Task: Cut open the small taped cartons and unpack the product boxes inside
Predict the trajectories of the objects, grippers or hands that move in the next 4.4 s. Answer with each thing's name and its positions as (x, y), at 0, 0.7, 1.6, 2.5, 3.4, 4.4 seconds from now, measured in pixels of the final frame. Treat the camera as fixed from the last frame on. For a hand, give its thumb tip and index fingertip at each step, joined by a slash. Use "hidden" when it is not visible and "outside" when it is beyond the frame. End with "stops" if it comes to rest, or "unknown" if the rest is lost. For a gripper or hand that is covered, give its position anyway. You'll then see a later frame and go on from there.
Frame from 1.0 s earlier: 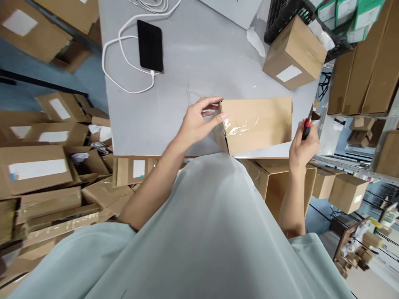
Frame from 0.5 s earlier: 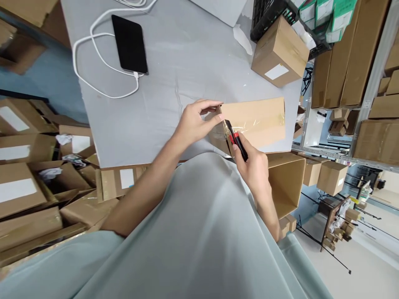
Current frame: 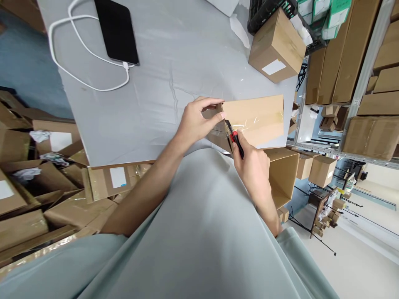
long taped cardboard carton: (251, 122) (252, 123) (259, 122) (255, 120) (247, 121) (256, 123)
red and black utility knife: (234, 138) (240, 152) (280, 134) (271, 126) (277, 120) (273, 142)
left hand: (224, 116)/(225, 102) (223, 114)/(223, 101) (287, 104)/(285, 95) (280, 104)/(279, 101) (288, 107)/(279, 102) (291, 111)/(279, 107)
right hand: (234, 144)/(234, 132) (242, 160)/(240, 147) (282, 128)/(278, 137) (279, 134)/(276, 121) (278, 131)/(281, 117) (283, 149)/(279, 140)

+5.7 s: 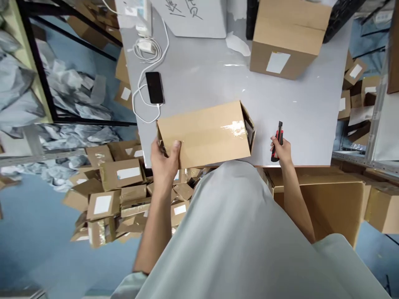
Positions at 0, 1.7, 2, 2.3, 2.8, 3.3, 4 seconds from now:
long taped cardboard carton: (204, 135) (197, 142) (199, 141) (194, 144) (194, 144) (197, 148) (186, 152)
red and black utility knife: (277, 141) hidden (267, 151) stops
left hand: (178, 141)/(158, 132) (195, 150)/(190, 133) (205, 154)/(203, 137) (200, 160)/(204, 150) (198, 179)/(206, 177) (195, 182)/(203, 184) (201, 180)/(206, 174)

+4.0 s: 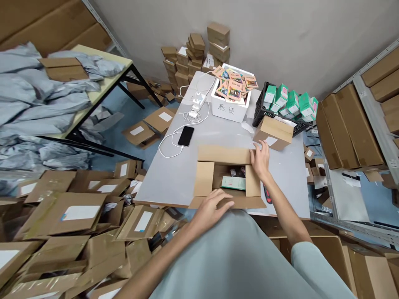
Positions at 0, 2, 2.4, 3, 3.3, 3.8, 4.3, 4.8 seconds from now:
green and pink product box: (234, 183) (239, 185) (240, 179) (219, 194) (218, 201) (241, 206) (243, 200) (248, 198)
right hand: (252, 151)/(251, 146) (238, 194)/(242, 190) (243, 189)/(244, 187) (211, 222)/(227, 200) (207, 233)/(225, 209) (228, 236)/(242, 211) (246, 228)/(247, 207) (253, 227)/(259, 200)

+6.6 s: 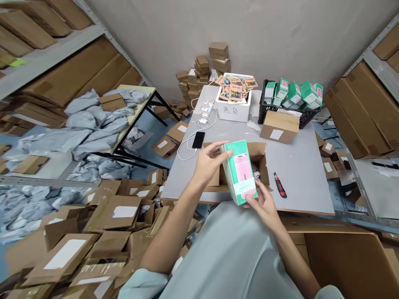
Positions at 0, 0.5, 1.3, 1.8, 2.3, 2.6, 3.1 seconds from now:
green and pink product box: (240, 172) (243, 172) (242, 173) (239, 166) (239, 165) (244, 167) (243, 162)
left hand: (234, 151)/(230, 145) (236, 153)/(231, 139) (233, 154)/(231, 145) (232, 152)/(226, 135) (235, 154)/(228, 142) (231, 153)/(229, 141) (241, 180)/(243, 164)
right hand: (246, 196)/(250, 177) (252, 193)/(251, 177) (249, 194)/(249, 174) (245, 191)/(250, 172) (242, 192)/(255, 168) (252, 189)/(250, 173) (259, 178)/(258, 168)

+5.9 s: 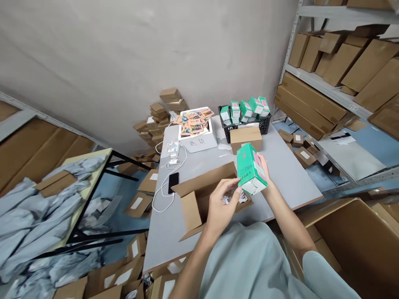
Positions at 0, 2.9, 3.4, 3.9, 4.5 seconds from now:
long taped cardboard carton: (209, 199) (225, 198) (145, 247) hidden hidden
green and pink product box: (251, 169) (256, 103) stops
right hand: (255, 152)/(254, 159) (251, 188)/(251, 189) unknown

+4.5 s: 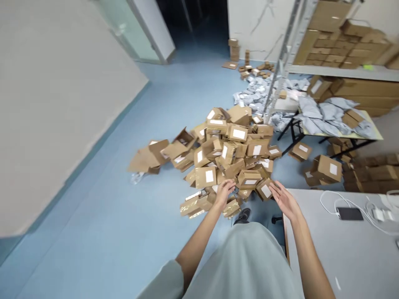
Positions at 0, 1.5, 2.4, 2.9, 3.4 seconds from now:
left hand: (234, 180)/(231, 182) outside outside unknown
right hand: (280, 188)/(277, 182) outside outside outside outside

